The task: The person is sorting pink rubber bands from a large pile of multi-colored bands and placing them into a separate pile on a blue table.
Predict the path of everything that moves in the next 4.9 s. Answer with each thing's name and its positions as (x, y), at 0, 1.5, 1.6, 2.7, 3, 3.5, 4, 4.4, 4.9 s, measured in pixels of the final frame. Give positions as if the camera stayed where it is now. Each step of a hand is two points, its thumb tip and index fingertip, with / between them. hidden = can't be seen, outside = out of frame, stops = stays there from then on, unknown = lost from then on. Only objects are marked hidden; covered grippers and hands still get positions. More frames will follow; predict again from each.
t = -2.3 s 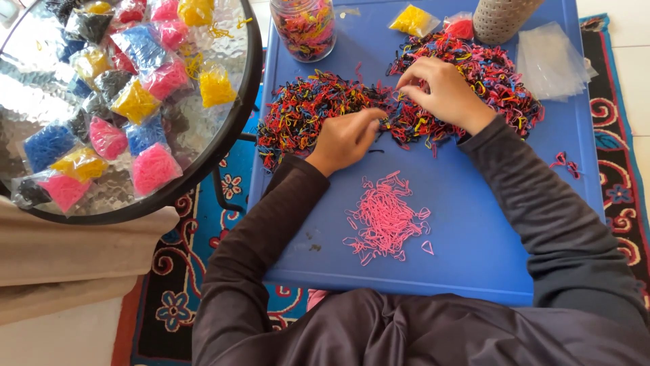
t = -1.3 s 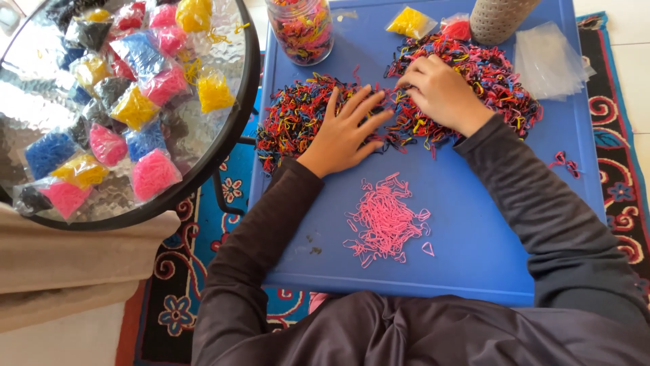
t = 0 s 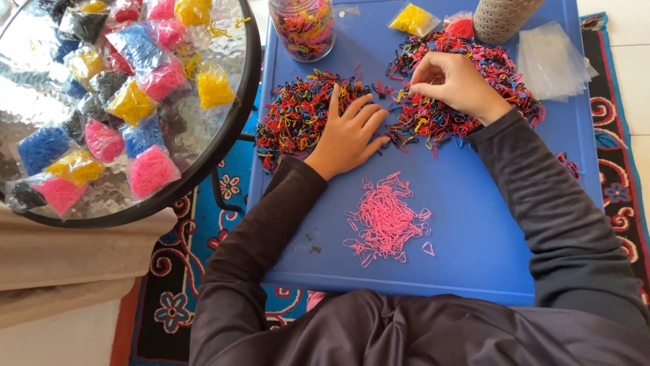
pink rubber band: hidden (406, 95) (406, 94) (395, 100) (397, 99) (398, 96) (397, 149) (394, 177) hidden
left hand: (391, 137)/(384, 114) (397, 152)/(399, 119) (396, 150)/(397, 122) (394, 145)/(394, 120) (394, 145)/(393, 125) (392, 142)/(394, 125) (383, 128)/(387, 112) (390, 141)/(391, 139) (385, 136)/(392, 128)
right hand: (410, 90)/(414, 86) (413, 87)/(412, 86) (410, 85)/(414, 86) (400, 97)/(402, 98) (401, 90)/(398, 90) (400, 93)/(403, 93) (398, 148)/(398, 150) (413, 137)/(399, 129) (405, 125)/(403, 115)

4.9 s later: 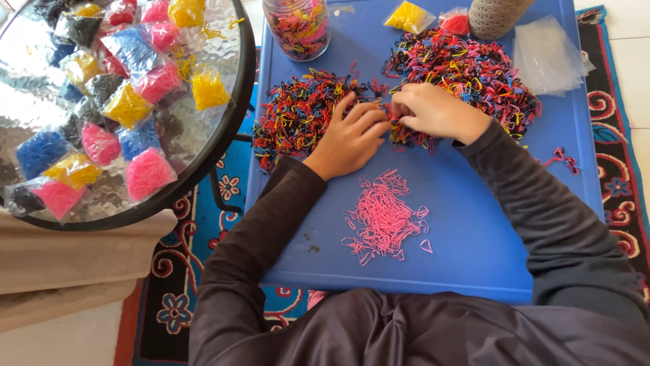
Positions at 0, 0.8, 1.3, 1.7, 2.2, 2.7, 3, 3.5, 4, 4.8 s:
pink rubber band: hidden hidden hidden hidden hidden (406, 110) (406, 116) (401, 134) (398, 135) hidden
left hand: (380, 135)/(388, 126) (375, 128)/(379, 123) (396, 159)/(401, 140) (393, 146)/(390, 132) (396, 153)/(395, 142) (390, 139)/(391, 124) (391, 142)/(396, 128) (389, 143)/(394, 135) (389, 143)/(393, 136) (376, 126)/(376, 123)
right hand: (401, 123)/(399, 113) (392, 118)/(391, 115) (406, 103)/(408, 99) (422, 128)/(420, 124) (415, 126)/(414, 124) (410, 114)/(411, 116) (411, 117)/(410, 119) (406, 132)/(400, 124) (402, 131)/(399, 129) (415, 102)/(415, 95)

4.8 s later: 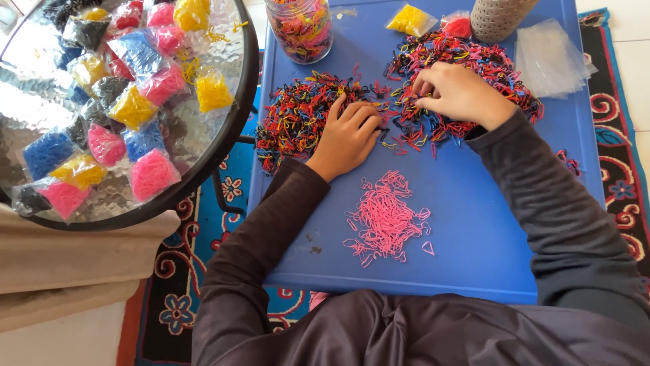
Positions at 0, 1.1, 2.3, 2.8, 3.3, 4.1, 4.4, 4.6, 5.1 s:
pink rubber band: hidden hidden (404, 107) (396, 125) (390, 117) (400, 105) (401, 105) (396, 109) (391, 151)
left hand: (378, 128)/(378, 124) (381, 130)/(381, 129) (392, 144)/(398, 127) (391, 140)/(399, 133) (387, 135)/(402, 121) (385, 131)/(385, 128) (393, 143)/(394, 134) (389, 134)/(387, 119) (383, 129)/(387, 124)
right hand: (417, 103)/(417, 96) (396, 107)/(403, 99) (408, 110)/(411, 109) (400, 124)/(396, 113) (396, 118)/(388, 108) (406, 109)/(407, 105) (407, 104)/(411, 102) (400, 108)/(397, 107) (395, 148)/(393, 151)

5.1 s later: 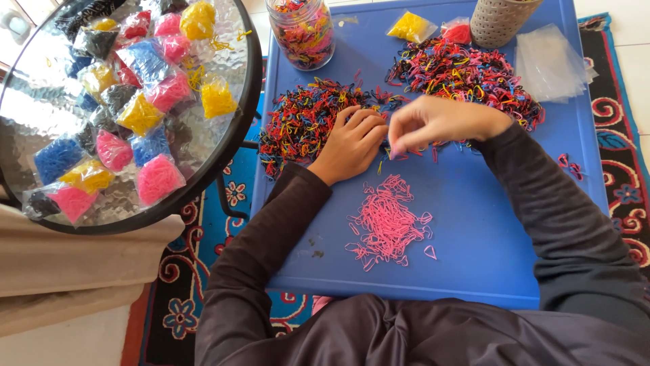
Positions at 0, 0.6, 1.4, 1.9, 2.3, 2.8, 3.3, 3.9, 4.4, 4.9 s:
smaller pile of multi-colored rubber bands: (312, 125) (312, 125) (312, 125) (312, 125) (312, 125) (321, 122) (331, 122) (322, 125) stops
left hand: (384, 135)/(388, 129) (388, 157)/(382, 149) (374, 136)/(372, 136) (383, 141)/(385, 138) (369, 139)/(369, 127) (281, 138)/(260, 113) (317, 121)/(296, 93) (376, 152)/(372, 117) (372, 139)/(380, 118) (398, 158)/(410, 151)
right hand: (395, 153)/(393, 156) (420, 112)/(422, 109) (395, 133)/(397, 132) (401, 122)/(403, 120) (396, 139)/(396, 134) (396, 139)/(395, 134) (396, 138)/(397, 136) (378, 188)/(380, 187) (422, 126)/(421, 124) (416, 119)/(411, 107)

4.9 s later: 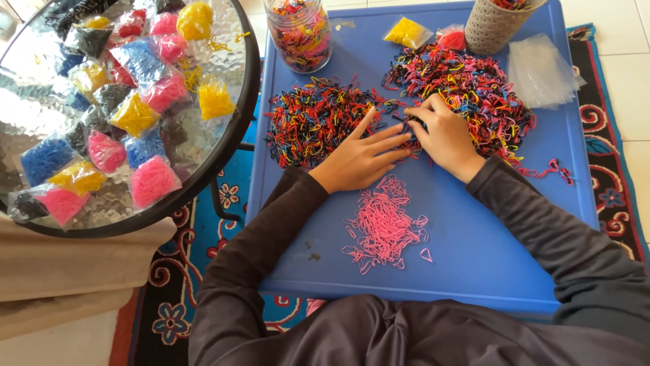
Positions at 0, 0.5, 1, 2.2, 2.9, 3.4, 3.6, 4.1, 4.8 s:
left hand: (395, 161)/(407, 154) (388, 142)/(384, 120) (385, 137)/(376, 139) (386, 151)/(391, 143) (389, 180)/(404, 158) (376, 138)/(377, 123) (379, 129)/(381, 109) (407, 144)/(413, 117) (391, 127)/(390, 116)
right hand: (411, 122)/(407, 111) (390, 135)/(388, 129) (392, 134)/(389, 130) (407, 112)/(409, 112) (434, 157)/(429, 148) (404, 128)/(393, 111) (381, 116)/(375, 97) (414, 115)/(416, 86) (397, 122)/(399, 94)

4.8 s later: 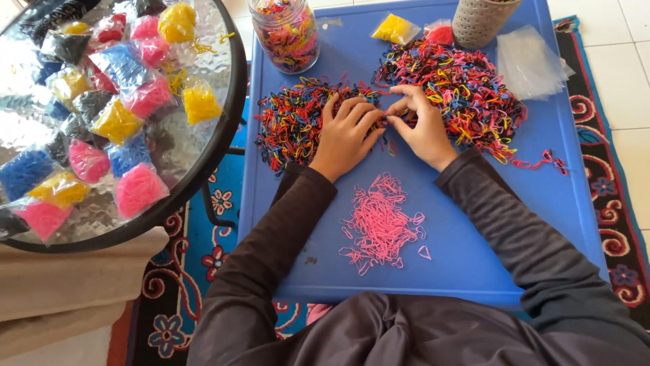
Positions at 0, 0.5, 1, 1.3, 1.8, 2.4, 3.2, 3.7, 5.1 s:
large pile of multi-colored rubber bands: (455, 94) (455, 94) (455, 94) (455, 94) (455, 94) (455, 94) (455, 94) (462, 96) (465, 103)
left hand: (383, 125)/(381, 114) (375, 117)/(369, 119) (382, 132)/(383, 114) (379, 129)/(376, 125) (378, 126)/(371, 127) (381, 129)/(385, 120) (389, 135)/(386, 132) (389, 136)/(386, 135) (388, 127)/(382, 127)
right hand: (388, 119)/(390, 91) (395, 109)/(393, 102) (387, 131)/(389, 118) (387, 125)/(389, 121) (392, 114)/(395, 113) (398, 127)/(399, 122) (394, 119)/(381, 106) (359, 84)/(367, 66) (415, 125)/(410, 120)

